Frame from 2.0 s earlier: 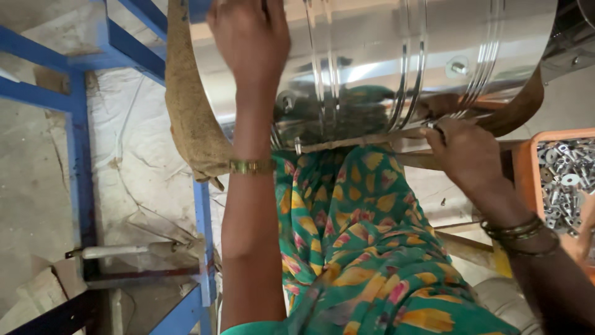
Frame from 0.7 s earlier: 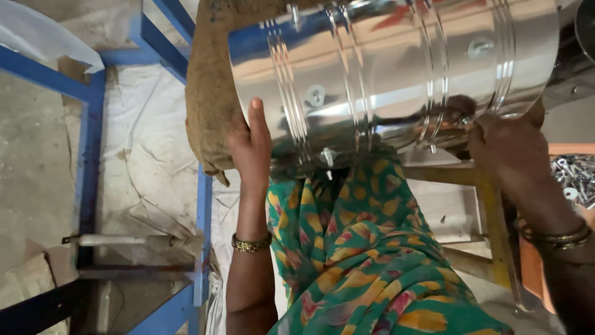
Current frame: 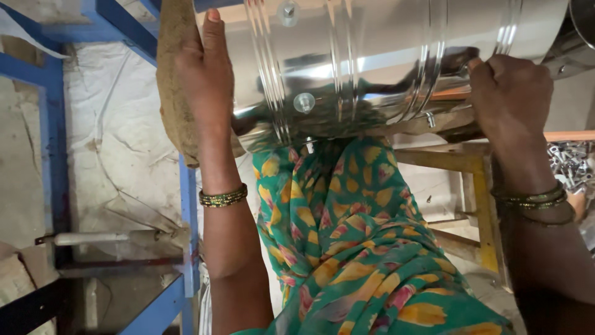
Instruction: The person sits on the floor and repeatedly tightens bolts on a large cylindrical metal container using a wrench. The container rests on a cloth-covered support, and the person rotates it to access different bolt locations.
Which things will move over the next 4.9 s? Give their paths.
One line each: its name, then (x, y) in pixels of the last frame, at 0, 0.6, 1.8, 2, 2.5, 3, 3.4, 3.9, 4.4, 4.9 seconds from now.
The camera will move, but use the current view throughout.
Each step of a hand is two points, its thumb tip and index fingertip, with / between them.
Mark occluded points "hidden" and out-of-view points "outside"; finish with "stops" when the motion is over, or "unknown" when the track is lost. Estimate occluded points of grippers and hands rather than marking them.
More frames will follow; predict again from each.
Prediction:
shiny ribbed steel cylinder with bolts: (381, 47) (371, 38) (373, 34) (365, 35) (358, 22) (369, 15) (382, 13) (398, 42) (373, 67) (368, 62)
left hand: (212, 15)/(211, 62) (230, 85)/(250, 110) (239, 120)/(249, 122) (253, 158)/(261, 169) (335, 193)/(334, 188) (221, 109)/(192, 69) (244, 75)/(243, 42) (433, 130)/(475, 108) (424, 220)/(442, 176) (431, 193)/(443, 155)
right hand: (476, 63)/(487, 89) (442, 86)/(445, 99) (427, 99)/(429, 108) (427, 95)/(431, 98) (420, 57)/(424, 48) (374, 148)/(388, 102) (339, 171)/(380, 102) (480, 129)/(487, 111) (515, 99)/(503, 85) (536, 58)/(505, 53)

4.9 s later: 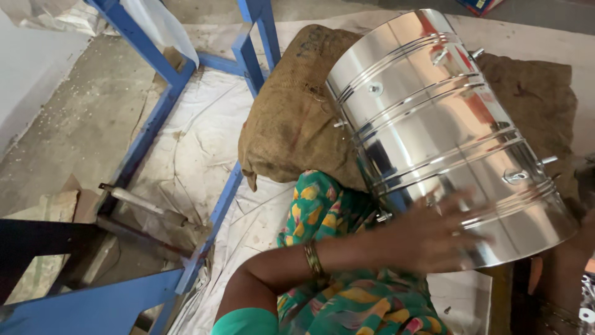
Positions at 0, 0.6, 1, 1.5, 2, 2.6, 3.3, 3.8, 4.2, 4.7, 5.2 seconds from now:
shiny ribbed steel cylinder with bolts: (444, 144) (457, 177) (414, 183) (443, 150) (466, 146) (454, 155) (449, 157) (450, 154) (449, 156) (447, 154) (441, 152)
left hand: (464, 265)/(488, 235) (387, 62)/(365, 52) (278, 111)/(283, 111) (283, 165)/(283, 166) (358, 153)/(336, 121) (405, 123)/(403, 97) (397, 142)/(387, 137) (398, 141)/(388, 138) (397, 139)/(389, 136) (396, 138)/(387, 136) (393, 139)/(385, 133)
right hand: outside/(569, 189) (510, 275)/(525, 254) (461, 285)/(468, 267) (574, 224)/(559, 227) outside (592, 219)/(590, 209) (485, 244)/(479, 257) (476, 239)/(491, 250) (489, 234)/(473, 251) (484, 237)/(472, 251) (481, 238)/(475, 254)

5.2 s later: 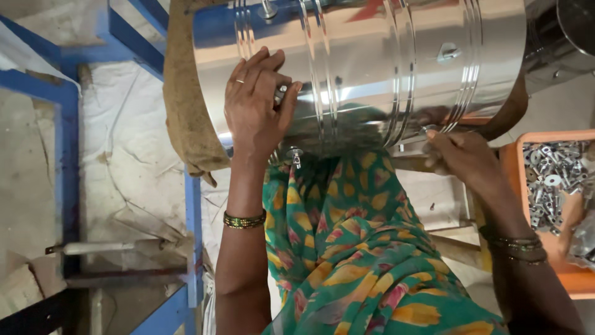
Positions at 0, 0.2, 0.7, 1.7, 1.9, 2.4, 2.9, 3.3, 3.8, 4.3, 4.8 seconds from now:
shiny ribbed steel cylinder with bolts: (358, 67) (360, 66) (366, 82) (367, 85) (367, 82) (370, 83) (365, 86) (365, 85) (369, 82) (370, 78) (373, 73)
left hand: (298, 80)/(285, 79) (298, 88)/(286, 89) (304, 132)/(295, 137) (308, 140)/(300, 147) (309, 141)/(301, 150) (309, 143)/(301, 148) (309, 143)/(300, 149) (309, 145)/(301, 153) (312, 152)/(303, 158) (308, 145)/(285, 128) (295, 49)/(251, 28)
right hand: (433, 135)/(433, 152) (465, 109)/(466, 114) (472, 103)/(479, 116) (461, 131)/(480, 115) (466, 123)/(465, 110) (460, 120)/(477, 120) (464, 115)/(473, 141) (460, 123)/(479, 136) (468, 136)/(483, 146) (478, 119)/(467, 148) (488, 97)/(476, 120)

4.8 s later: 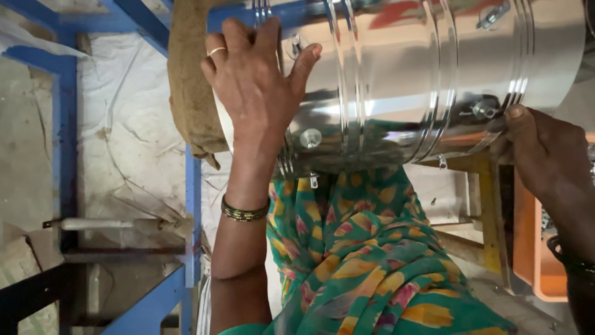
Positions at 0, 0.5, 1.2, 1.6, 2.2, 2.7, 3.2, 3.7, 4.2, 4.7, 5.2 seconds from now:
shiny ribbed steel cylinder with bolts: (395, 79) (397, 76) (390, 84) (362, 84) (383, 58) (396, 85) (407, 119) (386, 83) (381, 77) (390, 67) (380, 70)
left hand: (317, 49)/(272, 24) (313, 32)/(278, 15) (304, 34)/(287, 5) (288, 12)/(271, 8) unknown
right hand: (511, 111)/(494, 132) (494, 132)/(506, 109) (488, 115)/(477, 105) (461, 92)/(454, 82) (475, 52)/(467, 48) (514, 113)/(527, 100) (577, 105)/(553, 121) (551, 88)/(522, 111) (534, 95)/(515, 109) (481, 124)/(496, 98) (467, 112)/(462, 96)

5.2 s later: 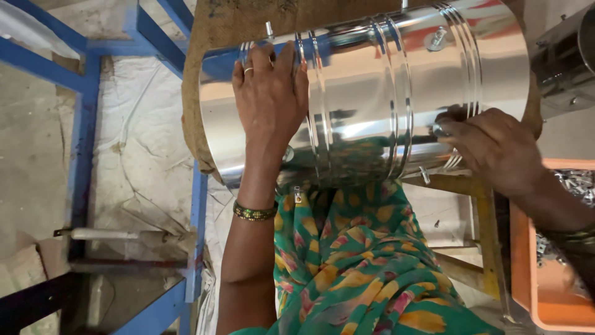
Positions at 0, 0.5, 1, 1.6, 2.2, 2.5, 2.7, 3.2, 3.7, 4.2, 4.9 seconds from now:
shiny ribbed steel cylinder with bolts: (363, 98) (360, 105) (360, 107) (369, 105) (380, 137) (384, 133) (391, 102) (391, 96) (384, 91) (380, 93) (373, 94)
left hand: (301, 66)/(287, 43) (297, 64)/(284, 47) (303, 64)/(291, 46) (302, 82)/(294, 58) (270, 159)/(252, 146) (228, 142)/(237, 159) (218, 137)/(229, 156) (283, 138)/(235, 109) (295, 85)/(285, 51) stops
right hand: (450, 137)/(443, 122) (449, 134)/(459, 124) (445, 127)/(459, 136) (480, 129)/(473, 144) (524, 124)/(511, 133) (528, 125)/(514, 144) (550, 115)/(535, 119) (538, 97)/(535, 86) (518, 102)/(533, 82) (464, 121)/(456, 103) (452, 113)/(454, 103)

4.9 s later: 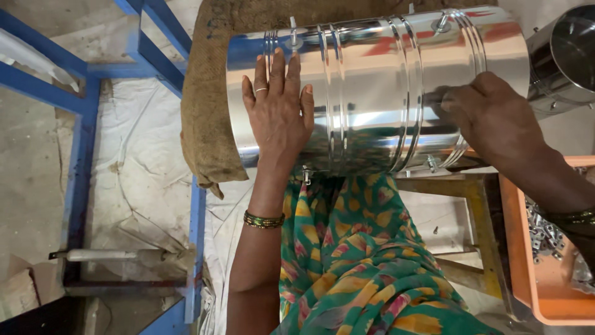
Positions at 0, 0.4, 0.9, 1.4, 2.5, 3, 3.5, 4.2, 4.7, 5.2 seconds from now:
right hand: (451, 108)/(452, 99) (454, 102)/(450, 102) (450, 98)/(469, 98) (453, 109)/(469, 103) (443, 102)/(458, 100) (454, 102)/(472, 108) (444, 92)/(466, 99) (449, 105)/(455, 88) (450, 104)/(467, 105) (449, 112)/(457, 103)

